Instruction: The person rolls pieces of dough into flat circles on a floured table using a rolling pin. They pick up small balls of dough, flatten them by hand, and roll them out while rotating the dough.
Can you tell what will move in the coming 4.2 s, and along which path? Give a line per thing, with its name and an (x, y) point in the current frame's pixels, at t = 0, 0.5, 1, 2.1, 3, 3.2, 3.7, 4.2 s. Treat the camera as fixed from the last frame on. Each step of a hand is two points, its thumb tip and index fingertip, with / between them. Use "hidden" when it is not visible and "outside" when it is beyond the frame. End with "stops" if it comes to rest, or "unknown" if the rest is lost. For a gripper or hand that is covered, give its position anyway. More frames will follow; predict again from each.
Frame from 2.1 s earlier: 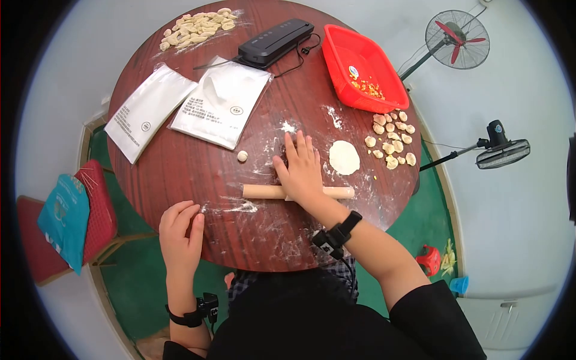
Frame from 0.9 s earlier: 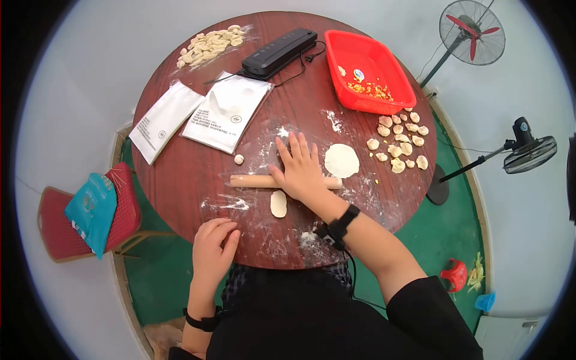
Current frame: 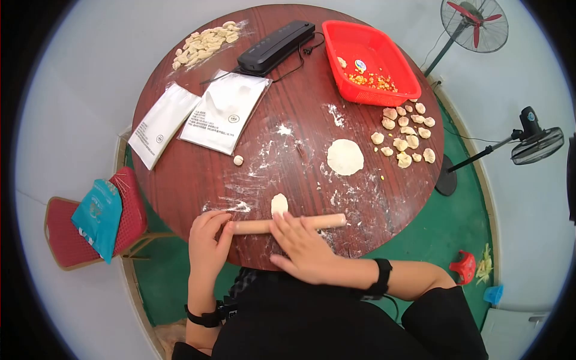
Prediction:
wooden rolling pin: (288, 224) (282, 201) (284, 217) (381, 181) (302, 201) (301, 194) (299, 188) (293, 199)
left hand: (232, 225)/(228, 217) (235, 215)/(232, 208) (205, 196)/(205, 188) (279, 200)/(274, 196) (288, 238)/(286, 213) (270, 233)/(266, 215) (218, 224)/(212, 211) (213, 227)/(207, 216)
right hand: (273, 254)/(272, 218) (263, 204)/(268, 171) (272, 226)/(272, 211) (364, 188)/(374, 172) (285, 205)/(282, 183) (272, 180)/(280, 157) (272, 172)/(283, 147) (270, 188)/(277, 159)

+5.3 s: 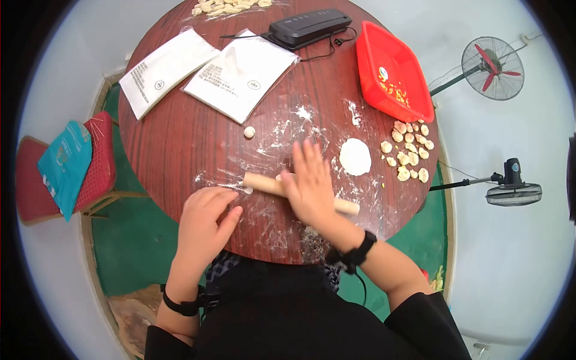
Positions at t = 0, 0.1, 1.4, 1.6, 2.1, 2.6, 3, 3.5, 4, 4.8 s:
wooden rolling pin: (301, 193) (304, 184) (383, 165) (381, 165) (388, 172) (406, 180) (413, 186) (401, 180) (373, 182) (315, 198)
flattened dough piece: (284, 183) (284, 183) (284, 183) (291, 182) (275, 186) (322, 224) (338, 218) (323, 210) (295, 199) (290, 196)
left hand: (240, 212)/(234, 197) (248, 214)/(243, 199) (315, 245)/(324, 215) (298, 193)/(300, 164) (284, 197)/(276, 184) (338, 225)/(334, 218) (344, 216)/(340, 209) (313, 216)/(322, 211) (297, 233)/(307, 207) (290, 238)/(289, 211)
right hand: (284, 172)/(298, 142) (295, 152)/(310, 128) (380, 199)/(382, 196) (377, 199)/(380, 196) (382, 204)/(385, 202) (394, 209)/(395, 208) (400, 213)/(400, 212) (390, 209)/(390, 206) (371, 210)/(375, 204) (293, 166)/(304, 144)

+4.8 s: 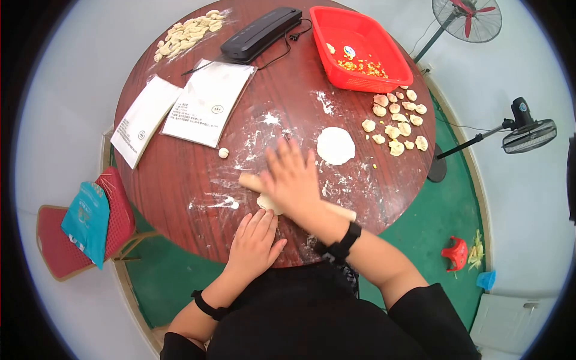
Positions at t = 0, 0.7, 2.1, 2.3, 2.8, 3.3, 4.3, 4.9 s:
wooden rolling pin: (298, 198) (288, 192) (276, 218) (279, 195) (273, 217) (278, 194) (271, 200) (296, 143)
left hand: (283, 242)/(275, 217) (193, 229)/(190, 225) (183, 241)/(183, 238) (184, 240)/(185, 238) (172, 237)/(172, 235) (179, 241)/(180, 238) (185, 237)/(185, 235) (243, 215)/(239, 204)
right hand: (268, 174)/(273, 149) (261, 183)/(271, 151) (244, 211)/(250, 175) (255, 177)/(266, 143) (241, 212)/(243, 176) (253, 171)/(269, 137) (240, 178)/(253, 145) (282, 150)/(294, 136)

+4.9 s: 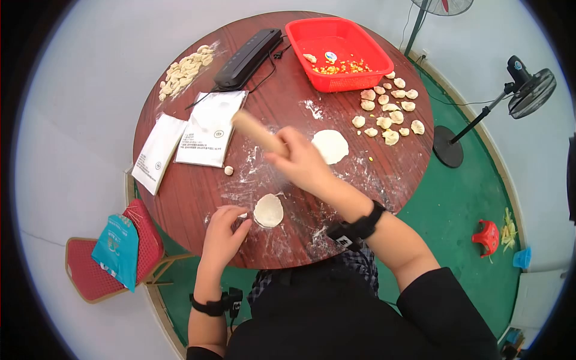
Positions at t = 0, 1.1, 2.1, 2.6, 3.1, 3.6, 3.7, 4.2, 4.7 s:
wooden rolling pin: (281, 149) (365, 158) (349, 156) (303, 186) (298, 187) (292, 197) (293, 183) (292, 196) (290, 197)
flattened dough piece: (268, 211) (238, 170) (268, 194) (282, 197) (274, 197) stops
left hand: (247, 220)/(243, 211) (244, 182)/(240, 174) (291, 218)/(274, 192) (302, 234)/(289, 207) (288, 238)/(277, 215) (227, 231)/(217, 218) (226, 232)/(217, 219) (231, 234)/(222, 222) (223, 229)/(221, 219)
right hand: (269, 157)/(279, 144) (351, 160)/(355, 150) (333, 163)/(338, 152) (286, 192)/(283, 174) (274, 175)/(277, 152) (266, 187)/(270, 157) (267, 170)/(275, 141) (269, 184)/(278, 152) (270, 183)/(281, 153)

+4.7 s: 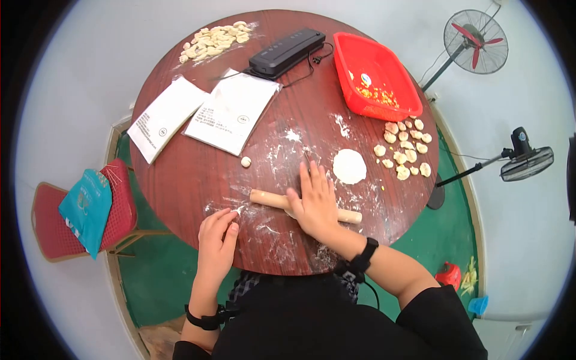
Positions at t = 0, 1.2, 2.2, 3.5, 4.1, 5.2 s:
wooden rolling pin: (306, 206) (308, 182) (318, 178) (390, 199) (398, 211) (319, 204)
flattened dough piece: (293, 210) (293, 210) (313, 187) (302, 136) (289, 183) (299, 210)
left hand: (234, 226)/(232, 213) (231, 217)/(232, 207) (312, 192)/(304, 186) (299, 141)/(297, 137) (285, 183)/(281, 173) (306, 248)/(300, 223)
right hand: (290, 187)/(307, 160) (299, 142)/(318, 122) (294, 154)/(293, 160) (397, 159)/(384, 165) (407, 175)/(395, 179) (299, 188)/(306, 166)

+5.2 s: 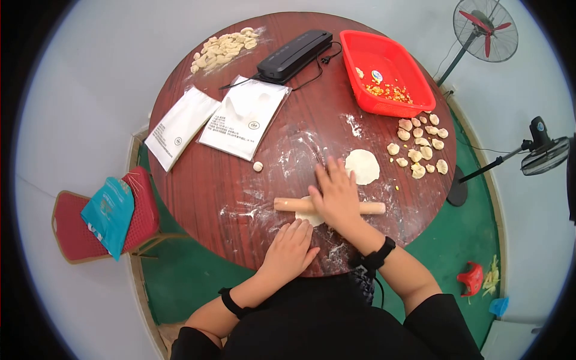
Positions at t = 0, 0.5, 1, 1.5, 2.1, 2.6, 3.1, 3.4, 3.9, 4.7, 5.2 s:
wooden rolling pin: (329, 206) (324, 206) (322, 211) (324, 191) (324, 183) (328, 199) (316, 198) (314, 207) (314, 188) (311, 188) (342, 158)
flattened dough piece: (310, 212) (308, 214) (304, 219) (306, 210) (303, 211) (303, 210) (298, 209) (295, 214) (296, 208) (295, 208) (290, 205)
left hand: (317, 250)/(311, 225) (315, 251)/(307, 227) (307, 250)/(299, 228) (307, 251)/(302, 227) (306, 248)/(298, 224) (309, 245)/(304, 220) (308, 252)/(302, 229) (306, 251)/(299, 229) (308, 248)/(300, 227) (307, 246)/(300, 222) (296, 229)/(288, 207)
right hand: (309, 191)/(316, 168) (305, 190)/(317, 162) (305, 194)/(318, 167) (316, 158)/(331, 136) (313, 191)/(318, 179) (321, 205)/(322, 188) (290, 175)/(294, 155) (286, 189)/(291, 164) (289, 161)/(298, 139) (301, 191)/(304, 174) (330, 149)/(329, 152)

